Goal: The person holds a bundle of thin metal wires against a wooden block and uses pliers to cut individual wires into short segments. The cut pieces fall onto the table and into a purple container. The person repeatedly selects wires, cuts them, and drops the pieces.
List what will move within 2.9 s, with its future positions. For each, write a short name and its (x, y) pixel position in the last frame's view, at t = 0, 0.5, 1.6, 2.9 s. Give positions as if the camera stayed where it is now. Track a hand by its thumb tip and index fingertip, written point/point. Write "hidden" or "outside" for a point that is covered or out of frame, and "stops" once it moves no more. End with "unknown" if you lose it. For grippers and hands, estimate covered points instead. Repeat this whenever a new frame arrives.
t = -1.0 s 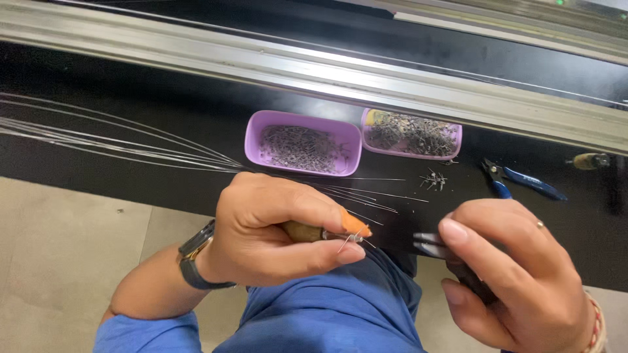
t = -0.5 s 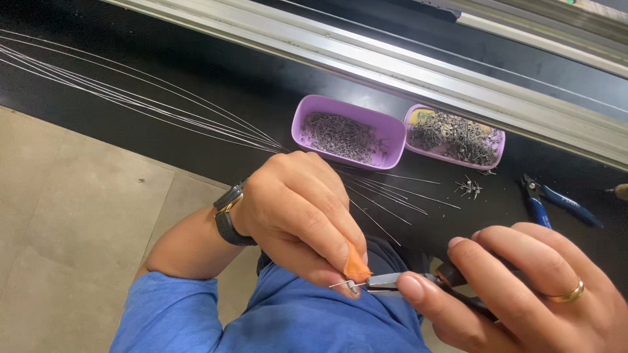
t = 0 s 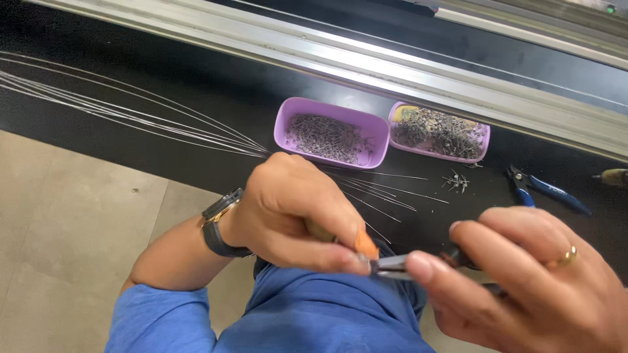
wooden-handled tool with wire coil: (322, 231) (343, 172) (374, 194) hidden
black-handled flat-nose pliers: (438, 264) (446, 216) (560, 232) (475, 265)
blue-handled wire cutters: (530, 187) (530, 187) (542, 208) (478, 222)
left hand: (366, 269)/(362, 246) (393, 185)/(402, 162) (425, 198)/(432, 191) (426, 216)/(429, 213)
right hand: (444, 279)/(419, 261) (441, 243)/(444, 180) (534, 230)/(565, 220) (506, 238)/(511, 242)

